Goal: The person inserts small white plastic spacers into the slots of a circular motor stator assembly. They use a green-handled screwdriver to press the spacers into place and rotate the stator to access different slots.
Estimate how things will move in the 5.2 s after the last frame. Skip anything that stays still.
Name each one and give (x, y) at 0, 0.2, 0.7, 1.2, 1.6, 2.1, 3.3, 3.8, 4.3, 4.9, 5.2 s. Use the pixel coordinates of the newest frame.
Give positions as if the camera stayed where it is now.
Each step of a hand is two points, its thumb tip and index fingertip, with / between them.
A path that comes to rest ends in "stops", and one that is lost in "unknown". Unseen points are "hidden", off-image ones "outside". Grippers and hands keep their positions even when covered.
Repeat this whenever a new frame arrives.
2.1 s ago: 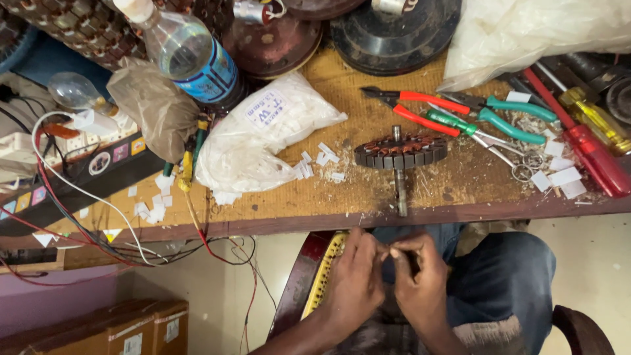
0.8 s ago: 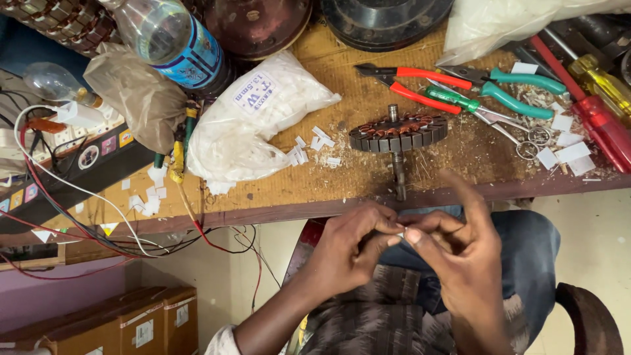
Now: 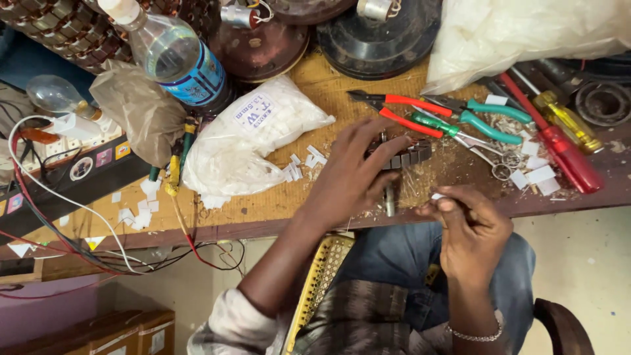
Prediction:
copper-wound motor stator with shaft: (390, 155) (387, 146) (380, 149) (391, 152) (400, 151) (401, 147) (389, 167) (373, 166) (379, 170) (378, 179) (378, 179)
small white plastic spacer: (438, 197) (440, 177) (399, 156) (408, 155) (412, 151) (414, 147) (394, 172) hidden hidden hidden hidden
left hand: (391, 178)/(401, 140) (388, 155)/(400, 126) (382, 163)/(390, 129) (380, 167)/(397, 125) (384, 172)/(394, 135) (388, 177)/(392, 139) (373, 180)/(389, 147) (376, 194)/(367, 147) (375, 181)/(360, 154) (373, 186)/(358, 160) (367, 188)/(359, 162)
right hand: (442, 200)/(444, 190) (445, 176)/(447, 169) (409, 155)/(412, 148) (419, 158)/(424, 147) (427, 160)/(426, 150) (420, 155)/(421, 153) (405, 172)/(414, 152) (384, 181)/(386, 142) (390, 187)/(395, 146) (390, 188)/(391, 164) (385, 184)/(390, 164)

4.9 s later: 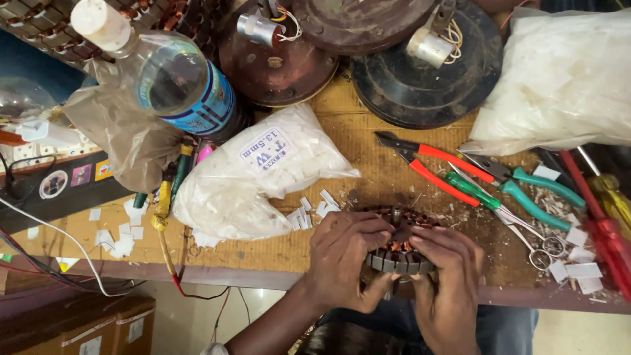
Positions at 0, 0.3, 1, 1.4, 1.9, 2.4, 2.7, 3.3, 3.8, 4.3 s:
green-handled screwdriver: (487, 200) (487, 200) (487, 200) (487, 200) (485, 197) (532, 238) (471, 293) (469, 281) (468, 279) (505, 264)
left hand: (396, 267)/(382, 234) (387, 266)/(382, 236) (391, 267)/(389, 238) (397, 272)/(407, 237) (403, 264)/(421, 237) (407, 268)/(414, 236) (408, 273)/(414, 236) (409, 261)/(408, 236) (407, 265)/(412, 237) (401, 261)/(403, 243)
right hand: (412, 264)/(419, 239) (408, 261)/(417, 240) (432, 258)/(437, 221) (444, 255)/(444, 225) (482, 218)/(500, 185) (537, 227)/(570, 191) (467, 296)/(458, 266) (462, 275)/(444, 256) (466, 273)/(444, 261) (496, 252)/(502, 240)

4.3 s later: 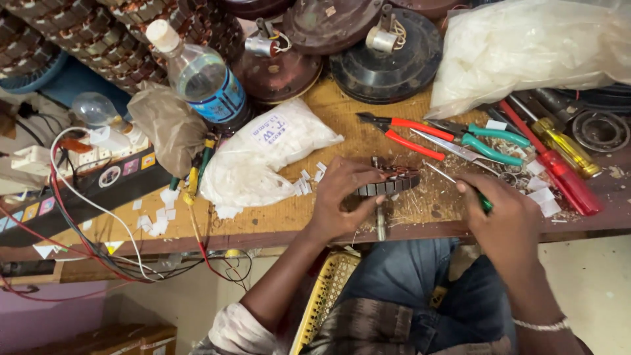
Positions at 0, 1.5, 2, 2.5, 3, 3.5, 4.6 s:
copper-wound motor stator with shaft: (379, 182) (389, 177) (393, 176) stops
green-handled screwdriver: (469, 192) (449, 165) stops
small white plastic spacer: hidden hidden hidden hidden hidden (346, 248) (376, 271)
left hand: (383, 196)/(380, 177) (380, 190)/(399, 160) (383, 190)/(401, 165) (304, 193)/(302, 182) (344, 223)/(335, 205) (344, 252)/(342, 235) (369, 276)/(371, 263)
right hand: (462, 184)/(464, 173) (427, 197)/(411, 186) (420, 188)/(411, 188) (439, 197)/(423, 185) (448, 191)/(432, 187) (396, 257)/(389, 245) (378, 275)/(379, 269)

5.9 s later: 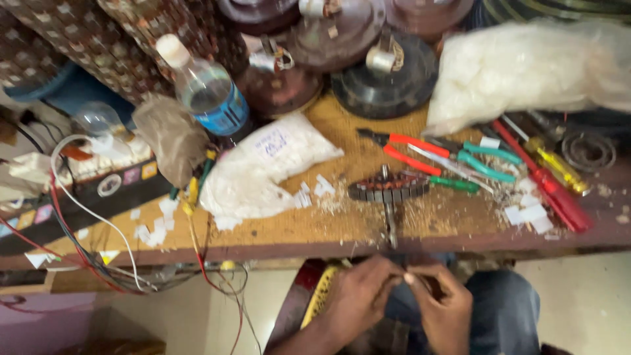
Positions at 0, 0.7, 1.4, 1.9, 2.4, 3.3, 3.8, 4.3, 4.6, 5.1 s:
copper-wound motor stator with shaft: (388, 187) (388, 187) (391, 188) (394, 189) (395, 190) (396, 189) (403, 188) (401, 187) (398, 189) (394, 188)
small white plastic spacer: (405, 273) (400, 287) (424, 210) (412, 201) (411, 204) (405, 202) (406, 201) (407, 200) (407, 199) hidden
left hand: (390, 282)/(395, 274) (392, 283)/(391, 276) (393, 203)/(404, 172) (393, 202)/(410, 176) (387, 202)/(410, 179) (390, 209)/(395, 172) (396, 202)/(402, 167) (393, 200)/(400, 170) (386, 201)/(394, 168) (384, 195)/(399, 167)
right hand: (410, 280)/(413, 271) (403, 297)/(408, 281) (432, 210)/(438, 203) (421, 201)/(423, 199) (419, 203)/(421, 204) (412, 200)/(415, 198) (417, 204)/(415, 199) stops

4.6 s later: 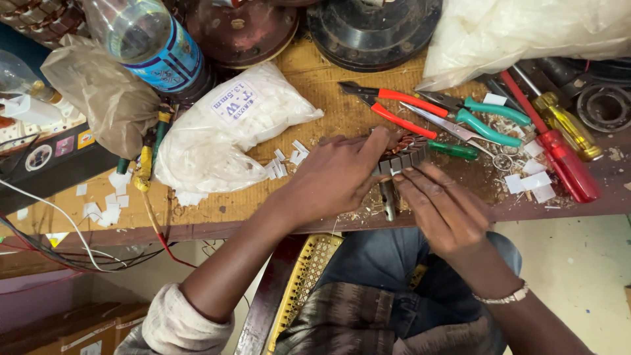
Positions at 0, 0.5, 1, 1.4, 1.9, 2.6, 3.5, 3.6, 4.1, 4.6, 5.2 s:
copper-wound motor stator with shaft: (385, 159) (381, 157) (379, 155) (379, 158) (369, 163) (374, 166) (384, 178) (382, 180) (379, 175) (373, 173) (383, 168)
left hand: (371, 173)/(381, 135) (369, 167)/(388, 134) (367, 171)/(381, 137) (373, 173)/(386, 139) (371, 189)/(353, 148) (370, 176)/(357, 153) (369, 184)/(357, 157) (368, 184)/(357, 158) (367, 185)/(360, 155) (373, 187)/(364, 155) (366, 187)/(367, 154)
right hand: (409, 182)/(402, 174) (408, 181)/(400, 172) (401, 184)/(394, 173) (400, 181)/(394, 177) (380, 178)/(388, 145) (384, 178)/(394, 150) (394, 200)/(393, 166) (391, 201)/(392, 168) (392, 185)/(399, 154) (392, 185)/(403, 156) (413, 193)/(395, 179)

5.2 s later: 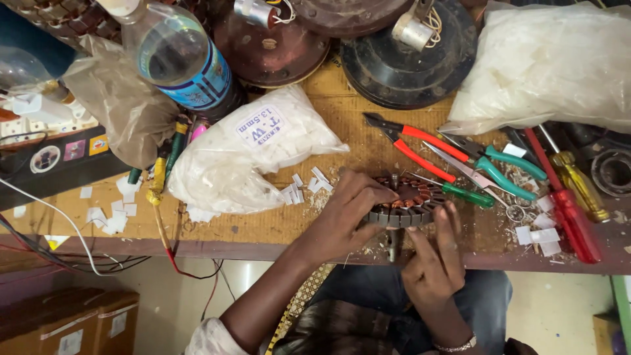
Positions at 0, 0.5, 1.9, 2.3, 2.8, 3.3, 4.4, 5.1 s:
copper-wound motor stator with shaft: (399, 204) (394, 206) (401, 187) (403, 178) (402, 179) (404, 186) (394, 213) (398, 207)
green-handled screwdriver: (456, 190) (456, 190) (457, 188) (478, 213) (463, 213) (464, 218) (426, 232) (467, 255)
left hand: (386, 227)/(392, 196) (385, 228)/(390, 197) (403, 203)/(414, 169) (412, 195)/(423, 154) (412, 200)/(421, 164) (410, 208)/(425, 177) (395, 224)/(390, 198) (404, 234)/(393, 200)
right hand: (431, 239)/(415, 224) (433, 238)/(434, 227) (462, 207)/(463, 183) (481, 227)/(472, 188) (452, 214)/(438, 196) (461, 228)/(439, 206) (407, 220)/(417, 203) (443, 238)/(461, 221)

